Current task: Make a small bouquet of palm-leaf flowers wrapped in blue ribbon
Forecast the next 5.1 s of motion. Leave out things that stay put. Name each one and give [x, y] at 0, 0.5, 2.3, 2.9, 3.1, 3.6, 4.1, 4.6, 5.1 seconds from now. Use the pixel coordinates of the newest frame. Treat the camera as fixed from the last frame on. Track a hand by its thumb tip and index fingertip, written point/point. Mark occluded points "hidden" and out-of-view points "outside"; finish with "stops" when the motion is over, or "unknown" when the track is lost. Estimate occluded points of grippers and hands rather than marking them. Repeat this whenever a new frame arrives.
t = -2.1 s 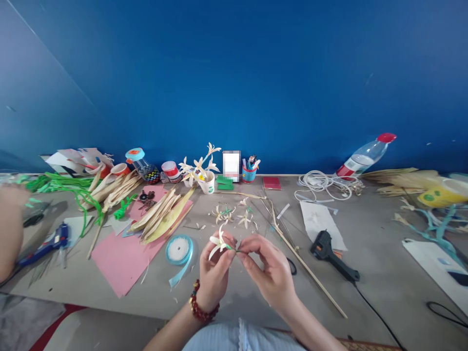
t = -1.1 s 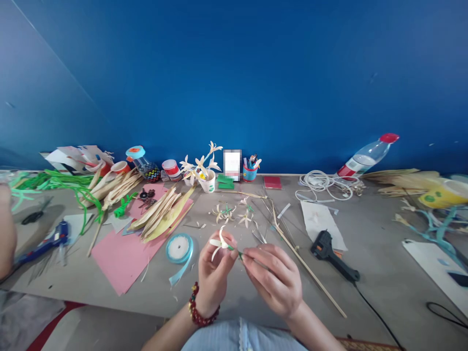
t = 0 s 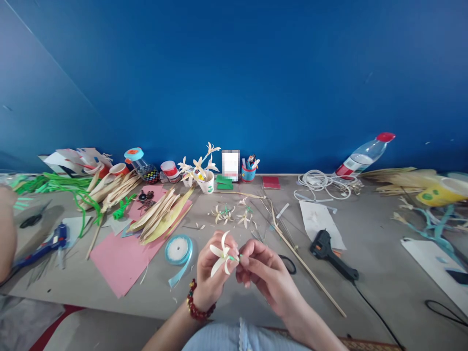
white palm-leaf flower with green stem: [225, 256] [223, 257] [224, 253] [222, 259] [218, 264] [222, 262] [221, 257] [221, 259] [222, 282]
black hot glue gun: [326, 251] [326, 251] [326, 251] [326, 251] [326, 251] [326, 251] [330, 250] [364, 256] [328, 279]
right hand: [243, 257]/[247, 265] [240, 260]/[243, 266] [248, 260]/[245, 264] [248, 265]/[244, 268] [254, 270]/[253, 274] [325, 267]/[324, 250] [333, 259]/[335, 249] [368, 259]/[344, 258] unknown

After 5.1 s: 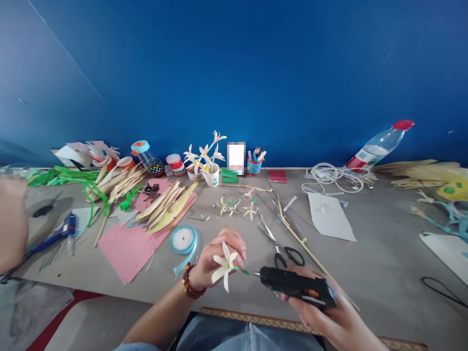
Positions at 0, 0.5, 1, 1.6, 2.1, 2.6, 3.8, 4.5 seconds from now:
white palm-leaf flower with green stem: [229, 267] [232, 277] [233, 279] [231, 279] [231, 280] [231, 280] [231, 279] [230, 269]
black hot glue gun: [343, 265] [298, 290] [296, 290] [295, 290] [295, 291] [294, 292] [295, 292] [341, 256]
left hand: [241, 270]/[243, 271] [241, 275]/[246, 281] [244, 279]/[246, 281] [242, 278]/[244, 280] [242, 278]/[245, 281] [242, 279]/[244, 280] [241, 280]/[245, 281] [242, 273]/[243, 273]

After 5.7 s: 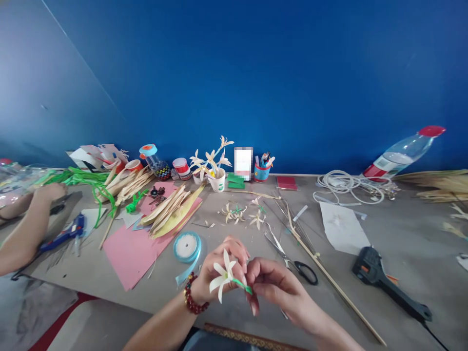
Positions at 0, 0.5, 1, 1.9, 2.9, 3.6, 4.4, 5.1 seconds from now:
white palm-leaf flower with green stem: [229, 278] [233, 277] [233, 278] [234, 280] [235, 294] [236, 269] [233, 257] [233, 267]
left hand: [245, 288]/[242, 288] [247, 285]/[246, 283] [246, 288]/[246, 284] [250, 282]/[248, 282] [247, 298]/[248, 302] [249, 282]/[247, 277] [244, 271]/[243, 273] [249, 278]/[249, 274]
right hand: [254, 286]/[254, 290] [255, 286]/[254, 285] [251, 281]/[255, 284] [250, 278]/[257, 280] [254, 297]/[249, 299] [254, 274]/[254, 282] [256, 281]/[251, 281] [254, 274]/[254, 282]

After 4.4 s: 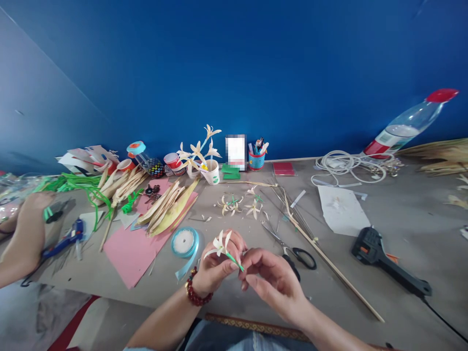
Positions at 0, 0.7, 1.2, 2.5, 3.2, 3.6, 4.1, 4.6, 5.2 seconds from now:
white palm-leaf flower with green stem: [225, 252] [225, 261] [227, 265] [227, 256] [228, 262] [229, 255] [229, 250] [226, 258] [231, 248]
left hand: [236, 265]/[237, 266] [241, 271]/[242, 267] [242, 272]/[242, 271] [241, 264]/[242, 261] [242, 268]/[244, 266] [243, 261]/[243, 259] [241, 257]/[243, 260] [241, 263]/[243, 263] [241, 256]/[244, 256]
right hand: [248, 274]/[244, 274] [246, 267]/[248, 275] [245, 268]/[251, 272] [249, 263]/[252, 268] [249, 264]/[253, 270] [249, 260]/[255, 267] [252, 262]/[252, 269] [247, 263]/[253, 268] [249, 259]/[253, 265]

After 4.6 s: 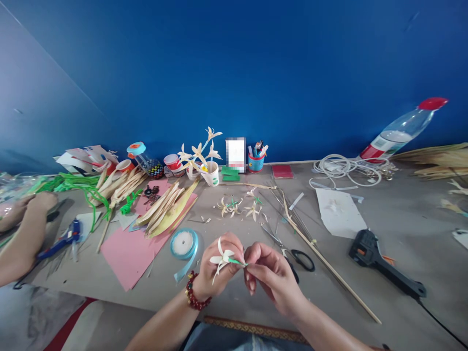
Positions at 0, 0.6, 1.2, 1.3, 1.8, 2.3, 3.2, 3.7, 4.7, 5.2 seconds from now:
white palm-leaf flower with green stem: [227, 259] [231, 249] [232, 246] stops
left hand: [241, 264]/[243, 264] [241, 258]/[243, 257] [241, 256]/[244, 256] [241, 255]/[242, 255] [239, 255]/[239, 257] [238, 254]/[242, 255] [239, 255]/[241, 252] [241, 254]/[243, 256] [241, 255]/[243, 260] [240, 255]/[243, 254]

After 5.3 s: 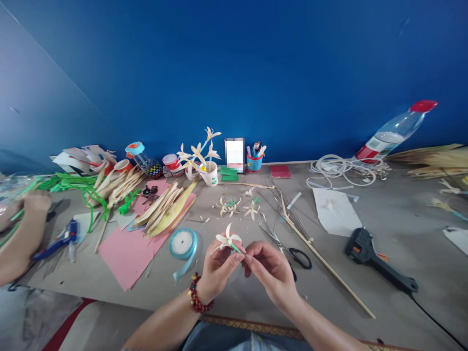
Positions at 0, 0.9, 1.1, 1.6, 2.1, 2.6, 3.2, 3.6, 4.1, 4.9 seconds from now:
white palm-leaf flower with green stem: [231, 243] [231, 241] [230, 242] [228, 239] [234, 237] [240, 236] [239, 239] [237, 239] stops
right hand: [249, 255]/[248, 262] [248, 254]/[251, 262] [247, 253]/[252, 261] [258, 241]/[256, 252] [250, 260]/[243, 254] [249, 257]/[248, 260] [252, 256]/[252, 261] [254, 251]/[251, 256] [249, 255]/[249, 262] [260, 244]/[254, 253]

